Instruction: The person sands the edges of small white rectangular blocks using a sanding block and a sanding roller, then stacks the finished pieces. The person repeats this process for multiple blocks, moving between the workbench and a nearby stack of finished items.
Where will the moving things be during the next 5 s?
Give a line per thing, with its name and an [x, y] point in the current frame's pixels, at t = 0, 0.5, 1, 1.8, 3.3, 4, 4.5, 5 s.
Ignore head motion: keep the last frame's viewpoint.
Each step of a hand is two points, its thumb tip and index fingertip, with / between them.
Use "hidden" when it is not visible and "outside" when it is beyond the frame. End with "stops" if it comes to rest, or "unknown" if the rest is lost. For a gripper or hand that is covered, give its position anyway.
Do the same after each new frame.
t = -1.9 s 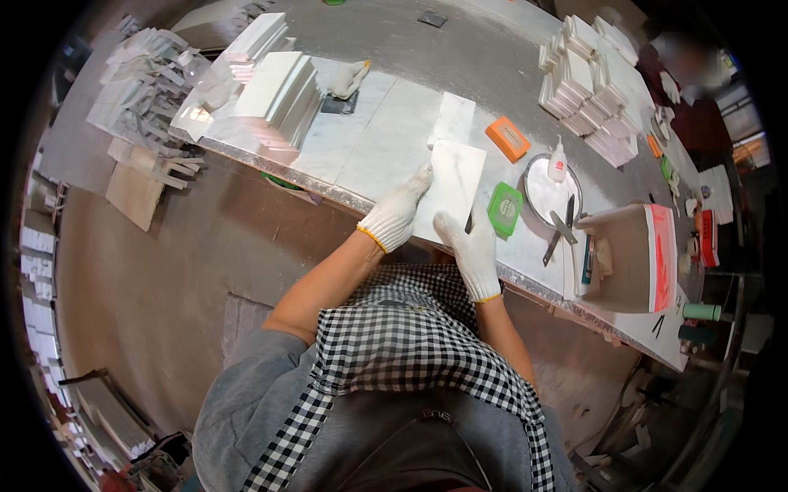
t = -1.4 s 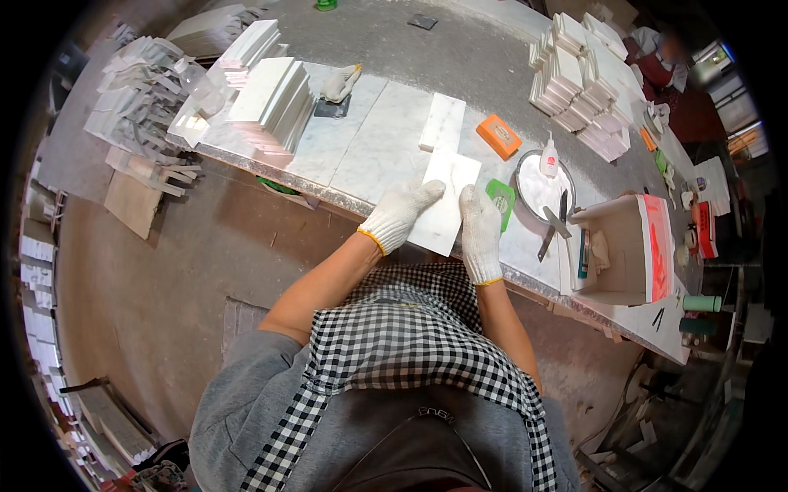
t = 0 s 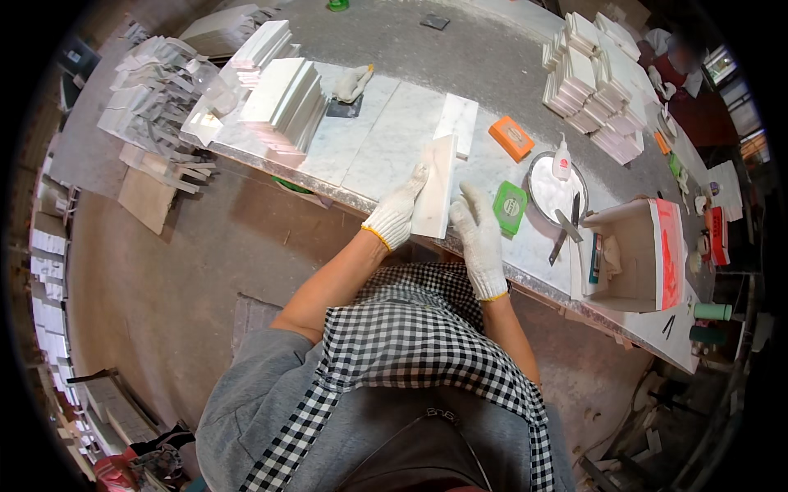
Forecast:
white marble tile: [435, 187] [446, 194] [452, 198] [446, 206] [436, 221] [431, 184] [453, 190] [459, 202]
left hand: [420, 163]/[438, 177] [423, 164]/[437, 170] [444, 188]/[448, 185] [417, 144]/[435, 168] [438, 185]/[443, 195] [412, 154]/[424, 154] [376, 151]/[440, 172] [434, 198]/[446, 203]
right hand: [455, 206]/[460, 189] [453, 212]/[451, 202] [465, 212]/[456, 197] [463, 223]/[451, 214] [474, 182]/[468, 182] [445, 224]/[441, 222] [496, 191]/[491, 182] [516, 170]/[493, 167]

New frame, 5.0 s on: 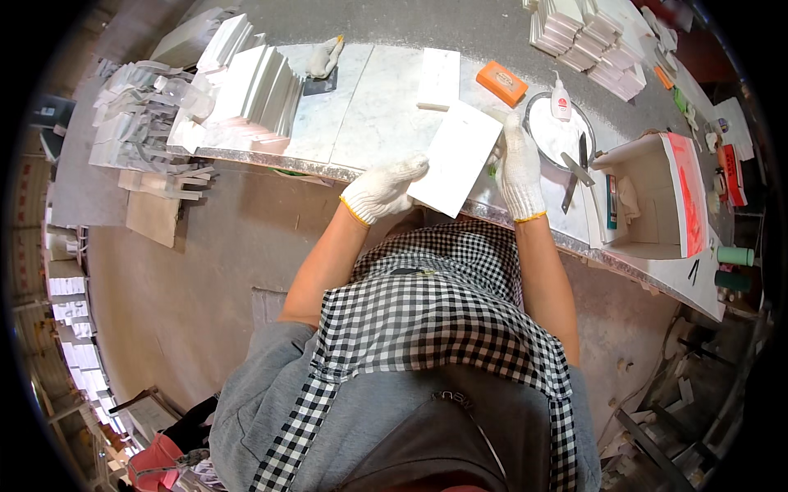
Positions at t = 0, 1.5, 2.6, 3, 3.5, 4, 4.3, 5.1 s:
white marble tile: [456, 157] [279, 55] [238, 84] stops
white marble tile with long vein: [438, 77] [438, 77] [438, 77] [438, 77] [443, 74] [431, 105] [426, 133] [422, 138]
left hand: [425, 157]/[441, 161] [259, 63]/[265, 72] [401, 95]/[409, 92] [421, 95]/[422, 94] [422, 85]/[425, 88] [436, 127]/[432, 118] [415, 99]/[414, 89] [393, 111]/[412, 108]
right hand: [511, 115]/[486, 116] [448, 154]/[441, 150] [459, 138]/[461, 126] [459, 107]/[459, 111] [462, 93]/[458, 101] [455, 147]/[446, 142] [453, 171]/[443, 161] [437, 188]/[437, 169]

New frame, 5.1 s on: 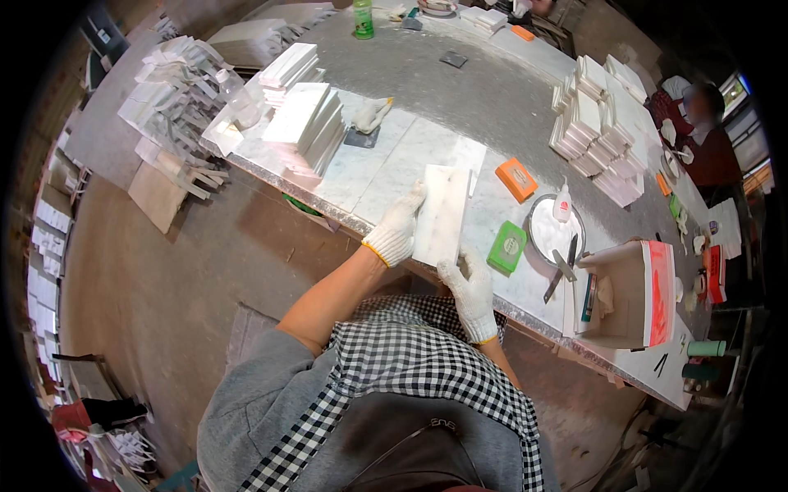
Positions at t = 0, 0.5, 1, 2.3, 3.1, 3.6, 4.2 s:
white marble tile with long vein: [441, 215] [443, 226] [453, 246] [457, 239] [292, 106] [290, 113] [290, 113]
left hand: [421, 185]/[437, 185] [426, 189]/[441, 190] [445, 206]/[456, 212] [450, 211]/[459, 216] [293, 77]/[293, 80] [297, 74]/[292, 77] [436, 167]/[436, 177]
right hand: [444, 261]/[447, 245] [444, 249]/[453, 238] [490, 208]/[487, 206] [479, 234]/[466, 232] [459, 244]/[451, 246] [452, 246]/[445, 248] [483, 208]/[485, 198]

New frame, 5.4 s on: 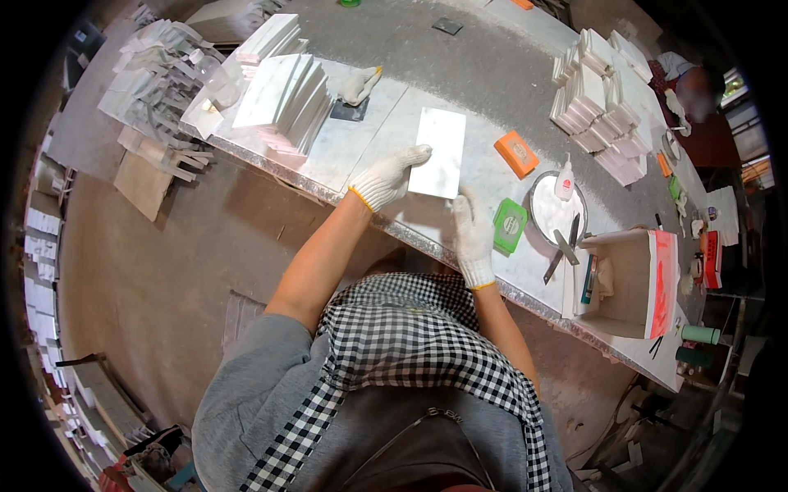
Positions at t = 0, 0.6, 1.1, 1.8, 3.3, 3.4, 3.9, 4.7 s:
white marble tile: [437, 153] [447, 176] [447, 184] [451, 212] [438, 228] [436, 227] [262, 121] [268, 92]
left hand: [427, 146]/[437, 150] [433, 182]/[441, 182] [434, 192]/[438, 195] [443, 209]/[440, 213] [430, 226]/[438, 227] [426, 224]/[434, 224] [254, 112]/[259, 122] [266, 80]/[242, 105]
right hand: [455, 198]/[462, 183] [426, 228]/[452, 199] [462, 236]/[470, 214] [466, 226]/[463, 208] [485, 190]/[466, 190] [485, 187]/[466, 187] [424, 200]/[413, 205] [391, 175]/[384, 179]

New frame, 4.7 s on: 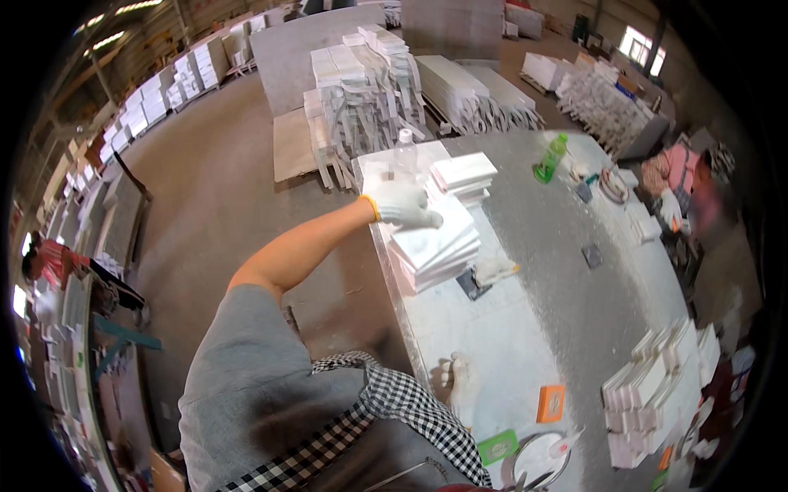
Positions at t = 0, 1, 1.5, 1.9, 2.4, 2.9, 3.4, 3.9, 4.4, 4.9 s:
white marble tile: [433, 230] [454, 250] [454, 250] [454, 250] hidden hidden hidden hidden hidden hidden
white marble tile piece: [376, 175] [378, 179] [373, 172] [335, 155] [304, 132] [333, 102] [358, 81] [393, 53] [400, 58] [400, 57]
left hand: [439, 225]/[409, 219] [386, 204]/[364, 189] [383, 192]/[372, 195] [337, 161]/[338, 173] [301, 138]/[303, 149] [285, 132]/[287, 140] [292, 145]/[291, 151] [307, 127]/[309, 133] [311, 122]/[315, 128] [316, 122]/[320, 130]
right hand: [459, 360]/[453, 356] [407, 292]/[405, 300] [384, 259]/[384, 267] [348, 183]/[353, 196] [311, 141]/[310, 149] [337, 109]/[338, 114] [360, 87]/[360, 89] [392, 58]/[392, 60] [396, 61]/[398, 62] [396, 61]/[401, 60]

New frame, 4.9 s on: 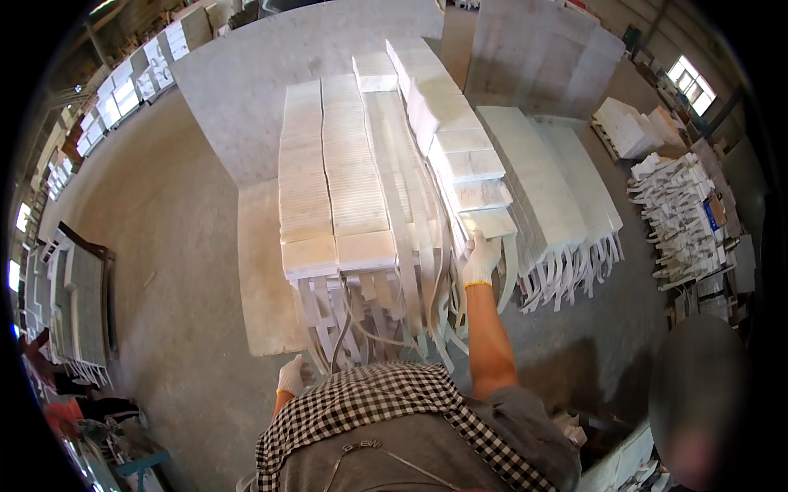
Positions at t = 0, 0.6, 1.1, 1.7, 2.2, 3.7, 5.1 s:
left hand: [298, 355]/[307, 363] [306, 354]/[315, 362] [322, 354]/[327, 363] [329, 384]/[328, 392] [319, 428]/[321, 432] outside outside
right hand: [476, 232]/[485, 226] [481, 232]/[487, 229] [482, 232]/[497, 239] [361, 317]/[363, 311] [330, 405]/[332, 391] [251, 427]/[254, 420] outside

